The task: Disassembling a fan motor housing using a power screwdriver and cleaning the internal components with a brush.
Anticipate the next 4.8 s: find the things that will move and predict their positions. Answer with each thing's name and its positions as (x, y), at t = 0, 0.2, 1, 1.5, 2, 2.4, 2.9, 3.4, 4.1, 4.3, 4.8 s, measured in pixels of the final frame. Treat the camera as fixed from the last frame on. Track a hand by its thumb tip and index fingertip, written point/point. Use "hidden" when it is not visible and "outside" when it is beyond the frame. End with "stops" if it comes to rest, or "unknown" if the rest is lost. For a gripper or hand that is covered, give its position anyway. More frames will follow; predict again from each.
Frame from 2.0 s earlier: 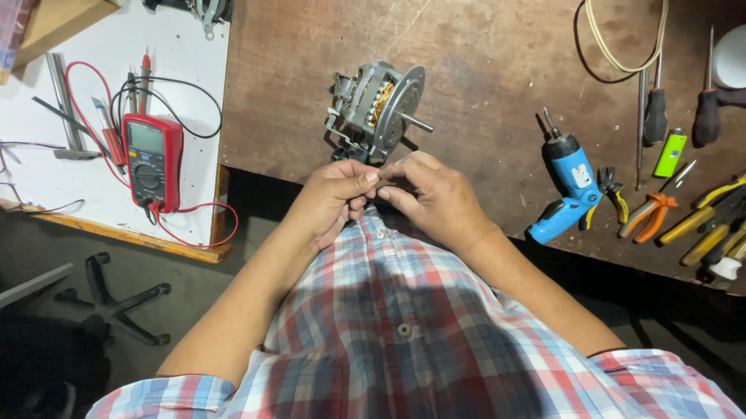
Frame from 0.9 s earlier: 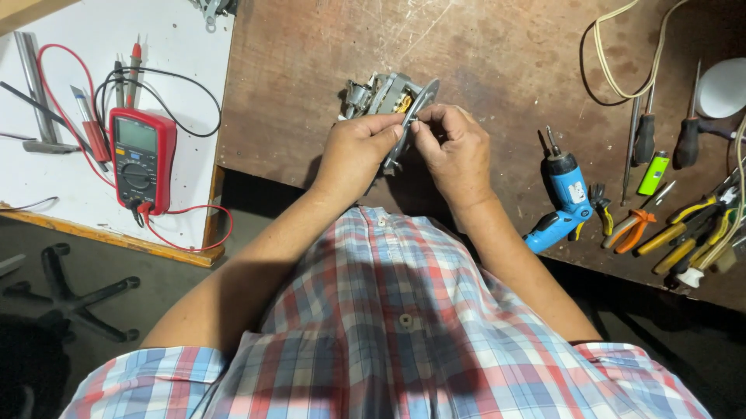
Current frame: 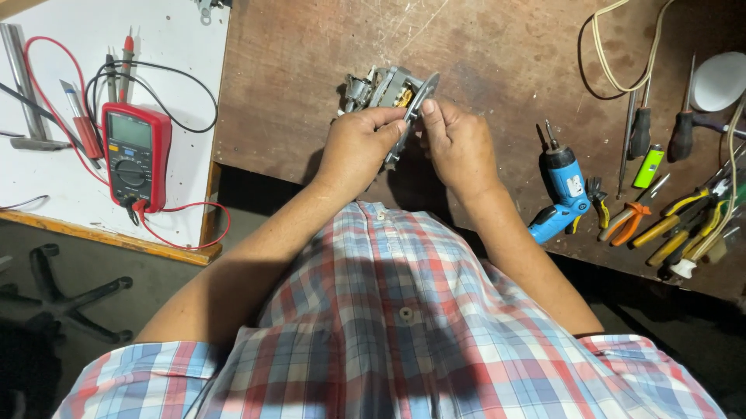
small silver screw: hidden hidden hidden hidden hidden hidden (425, 146) (448, 96) (429, 83) stops
left hand: (402, 122)/(407, 109) (402, 123)/(407, 110) (402, 124)/(407, 111) (403, 125)/(406, 112) (376, 127)/(394, 110) (423, 171)/(424, 124) (428, 149)/(428, 152) (419, 127)/(414, 112) (410, 129)/(410, 98) stops
right hand: (426, 101)/(420, 131) (413, 121)/(422, 115) (413, 123)/(421, 116) (411, 123)/(421, 115) (434, 115)/(438, 116) (410, 177)/(402, 164) (429, 159)/(432, 146) (451, 101)/(452, 97) (428, 87)/(432, 81) (431, 83)/(433, 82) (449, 70)/(446, 97)

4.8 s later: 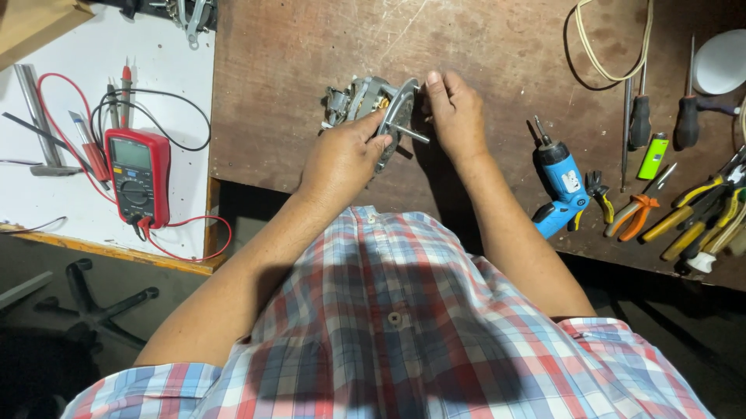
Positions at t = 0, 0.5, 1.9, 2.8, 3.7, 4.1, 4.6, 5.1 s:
grey metal fan motor: (373, 112) (373, 112) (375, 111) (395, 113) (360, 118) (361, 116) (363, 118) (365, 121)
small silver screw: (416, 87) (417, 87) (418, 88) (424, 90) (386, 77) (384, 75) (385, 78) (388, 82)
small silver screw: hidden hidden hidden (442, 172) (399, 118) (392, 128) (393, 128) hidden
left hand: (390, 138)/(390, 106) (389, 139)/(392, 106) (389, 138)/(393, 106) (414, 107)/(383, 64) (347, 74)/(357, 67) (345, 75)/(357, 67) (347, 81)/(358, 69) (352, 85)/(363, 73)
right hand: (431, 75)/(432, 102) (425, 78)/(418, 103) (429, 70)/(421, 99) (446, 177)/(448, 175) (400, 124)/(410, 125) (395, 134)/(402, 135) (396, 131)/(411, 138) (396, 122)/(409, 139)

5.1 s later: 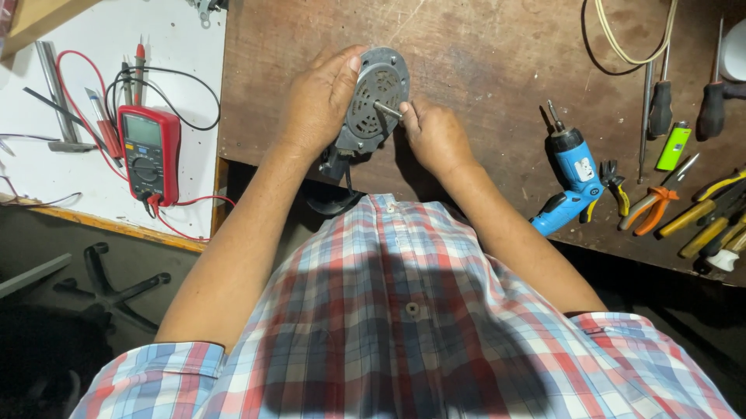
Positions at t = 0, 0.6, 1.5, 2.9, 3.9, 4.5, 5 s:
blue power screwdriver: (577, 169) (577, 169) (580, 157) (475, 148) stops
right hand: (403, 106)/(415, 123) (405, 117)/(415, 116) (568, 189)/(569, 192) (480, 196)/(502, 158) (480, 198)/(502, 159) (476, 181)/(501, 147) (483, 183)/(503, 181)

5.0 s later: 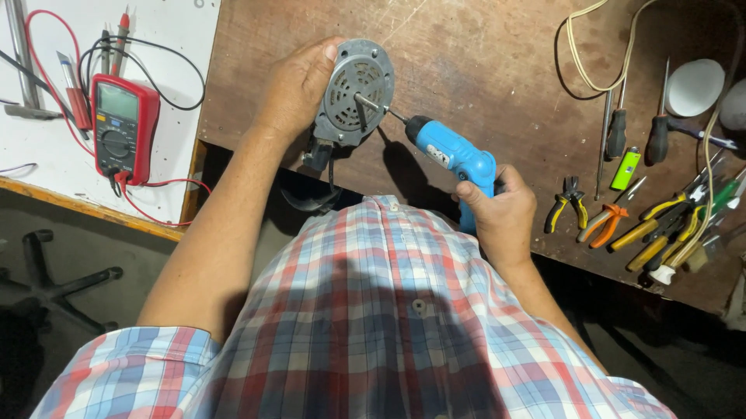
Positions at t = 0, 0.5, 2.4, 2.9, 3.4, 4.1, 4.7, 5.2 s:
grey metal fan motor: (353, 92) (354, 92) (362, 99) (360, 106) (349, 103) stops
blue power screwdriver: (451, 150) (452, 148) hidden hidden hidden (442, 121) (448, 111) (448, 110)
left hand: (333, 48)/(347, 42) (335, 50)/(350, 43) (344, 49)/(360, 35) (345, 64)/(360, 49) (331, 71)/(346, 58) (318, 62)/(339, 53) (326, 67)/(340, 51) (333, 69)/(347, 54)

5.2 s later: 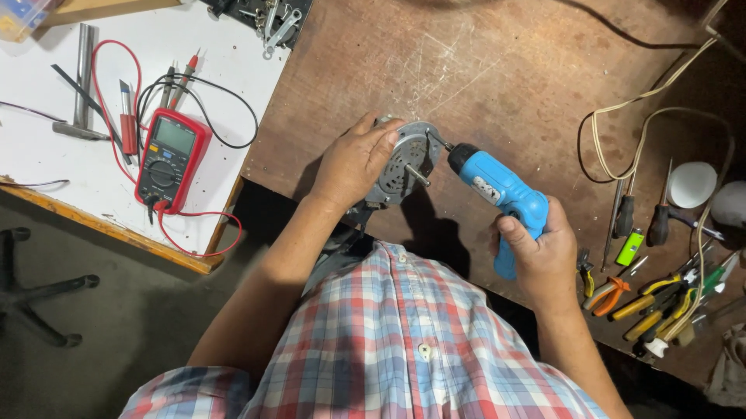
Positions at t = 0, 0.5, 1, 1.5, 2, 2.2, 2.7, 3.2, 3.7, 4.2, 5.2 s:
grey metal fan motor: (399, 163) (410, 161) stops
blue power screwdriver: (497, 184) (511, 178) (506, 230) (486, 237) (487, 237) (490, 235) (490, 233) (490, 236) (487, 233) (487, 233) (513, 221)
left hand: (394, 134)/(404, 119) (425, 135)/(426, 123) (449, 145)/(422, 103) (419, 178)/(371, 129) (421, 174)/(374, 130) stops
right hand: (496, 214)/(514, 209) (530, 202)/(517, 200) (536, 258)/(511, 235) (513, 262)/(488, 238) (514, 264)/(490, 239) (517, 259)/(490, 236) (517, 259)/(492, 237) (517, 260)/(489, 240) (514, 253)/(489, 235) (513, 253)/(489, 238) (550, 257)/(515, 226)

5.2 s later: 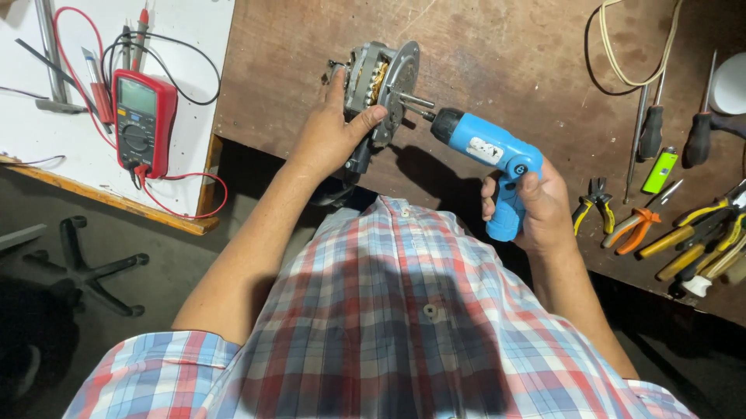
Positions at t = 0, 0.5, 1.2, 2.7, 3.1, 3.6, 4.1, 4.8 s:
blue power screwdriver: (491, 143) (486, 132) (487, 131) (482, 123) (481, 121) (562, 73) (564, 51) (564, 47)
left hand: (383, 107)/(339, 66) (383, 106)/(338, 66) (382, 106)/(338, 66) (387, 109)/(340, 64) (387, 108)/(341, 63) (371, 121)/(333, 73) (329, 148)/(327, 130) (335, 159)/(340, 142)
right hand: (529, 176)/(499, 151) (525, 162)/(495, 139) (525, 162)/(494, 138) (523, 147)/(495, 134) (524, 147)/(495, 139) (626, 107)/(563, 110) (605, 62)/(567, 82) (502, 177)/(515, 162)

